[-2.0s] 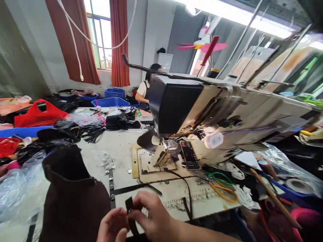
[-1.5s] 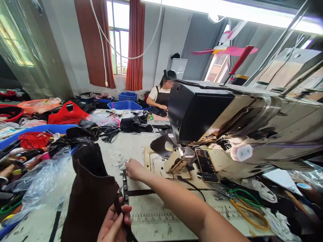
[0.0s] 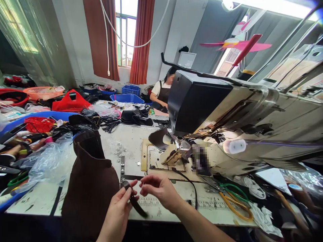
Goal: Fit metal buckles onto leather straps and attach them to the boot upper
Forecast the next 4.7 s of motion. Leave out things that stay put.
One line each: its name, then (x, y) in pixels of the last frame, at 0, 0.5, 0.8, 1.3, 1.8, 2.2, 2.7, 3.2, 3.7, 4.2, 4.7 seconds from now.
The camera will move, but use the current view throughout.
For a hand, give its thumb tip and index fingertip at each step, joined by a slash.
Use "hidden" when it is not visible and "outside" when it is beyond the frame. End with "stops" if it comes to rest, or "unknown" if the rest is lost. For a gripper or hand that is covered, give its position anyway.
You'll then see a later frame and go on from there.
dark leather strap: (132, 198) (133, 184) (134, 185) (134, 185) (132, 187) (131, 191) (129, 205) (138, 218) (137, 217) (138, 214) (119, 199)
small round metal buckle: (125, 184) (129, 180) (130, 182) (131, 184) (135, 188) (134, 194) (130, 203) (141, 214) (138, 212) (137, 206) (112, 183)
left hand: (133, 186)/(136, 181) (140, 189)/(140, 186) (141, 189)/(140, 191) (140, 190)/(140, 187) (141, 194)/(141, 191) (141, 196)/(140, 192) (140, 201)/(139, 200) (138, 206)/(142, 204) (137, 209)/(139, 201) (136, 205)/(139, 207) (115, 185)/(113, 188)
right hand: (141, 186)/(140, 183) (142, 193)/(140, 187) (143, 192)/(139, 187) (144, 189)/(140, 187) (144, 190)/(138, 187) (142, 199)/(140, 190) (145, 203)/(141, 196) (148, 204)/(140, 200) (145, 203)/(142, 204) (138, 209)/(140, 207) (120, 161)/(118, 162)

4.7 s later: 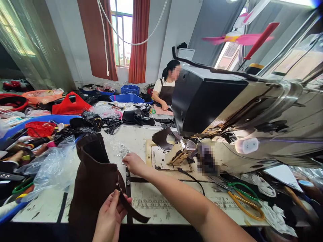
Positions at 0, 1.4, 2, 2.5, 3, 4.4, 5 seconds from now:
dark leather strap: (126, 204) (141, 199) (146, 190) (145, 190) (146, 191) (143, 192) (144, 201)
small round metal buckle: (118, 188) (134, 190) (139, 183) (140, 186) (139, 187) (133, 188) (138, 191)
small round metal buckle: (124, 161) (142, 179) (150, 189) (151, 189) (151, 191) (146, 196) (145, 202)
left hand: (121, 189)/(120, 192) (142, 185)/(142, 184) (145, 187)/(143, 182) (144, 188)/(144, 186) (144, 190)/(142, 187) (149, 201)/(147, 195) (152, 212)/(147, 204)
right hand: (125, 163)/(123, 164) (142, 191)/(143, 184) (151, 194)/(150, 193) (152, 193)/(153, 191) (152, 196)/(153, 195) (152, 200)/(151, 202) (152, 210)/(154, 210)

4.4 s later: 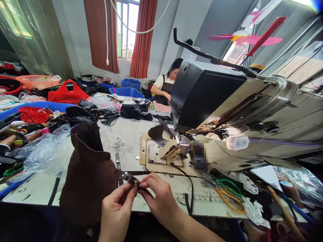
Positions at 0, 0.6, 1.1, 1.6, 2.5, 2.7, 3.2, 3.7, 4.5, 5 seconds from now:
dark leather strap: (134, 181) (135, 189) (128, 204) (141, 214) (136, 207) (119, 184) (122, 180) (121, 171) stops
dark leather strap: (139, 173) (139, 173) (139, 173) (139, 173) (139, 173) (143, 172) (164, 178) (141, 185) (131, 181) (136, 183)
small round metal buckle: (125, 176) (130, 180) (116, 196) (124, 204) (135, 216) (132, 205) (125, 182) (120, 165) stops
small round metal buckle: (137, 184) (135, 190) (138, 196) (141, 203) (135, 198) hidden hidden hidden hidden hidden
small round metal buckle: hidden hidden hidden hidden hidden hidden hidden (139, 156) (138, 159) (141, 170)
left hand: (140, 188)/(137, 183) (141, 198)/(137, 191) unknown
right hand: (142, 188)/(141, 190) (141, 197)/(143, 197) (143, 199)/(138, 191) (145, 201)/(138, 203) (144, 201)/(144, 196) (147, 173)/(146, 174) (160, 174)/(160, 175) (142, 167)/(138, 169) (138, 157)/(136, 157) (141, 169)/(137, 169)

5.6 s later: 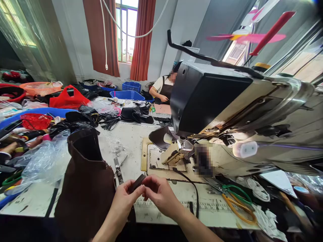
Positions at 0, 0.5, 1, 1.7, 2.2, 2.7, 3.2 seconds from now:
dark leather strap: (136, 185) (134, 190) (133, 186) (142, 195) (143, 197) (143, 197) (146, 206)
small round metal buckle: (143, 189) (142, 193) (146, 180) (142, 185) (142, 187) (141, 191) (143, 197)
left hand: (145, 184)/(143, 187) (142, 188)/(139, 192) (133, 179)/(136, 174) (141, 187)/(139, 180) (139, 188)/(138, 188) (139, 192)/(139, 193) (141, 200)/(141, 195)
right hand: (141, 188)/(141, 187) (142, 194)/(141, 191) (146, 187)/(147, 179) (142, 189)/(144, 184) (143, 192)/(143, 187) (142, 194)/(142, 193) (141, 204)/(144, 200)

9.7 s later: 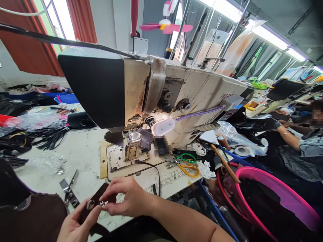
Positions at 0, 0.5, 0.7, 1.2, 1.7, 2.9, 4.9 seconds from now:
dark leather strap: (93, 204) (97, 202) (100, 207) (105, 205) (105, 206) (105, 201) (105, 223)
small round metal buckle: (90, 204) (97, 197) (98, 194) (91, 193) (95, 194) (98, 197) hidden
small round metal buckle: (102, 203) (106, 197) (112, 188) (106, 199) (105, 199) (109, 200) hidden
left hand: (100, 204)/(98, 197) (106, 197)/(105, 196) (102, 197)/(105, 190) (98, 198)/(101, 192) (101, 200)/(104, 194) (101, 203)/(104, 200) unknown
right hand: (101, 212)/(100, 204) (108, 203)/(105, 199) (109, 199)/(114, 188) (106, 201)/(105, 197) (108, 203)/(104, 200) (111, 205)/(109, 197) (110, 212)/(108, 212)

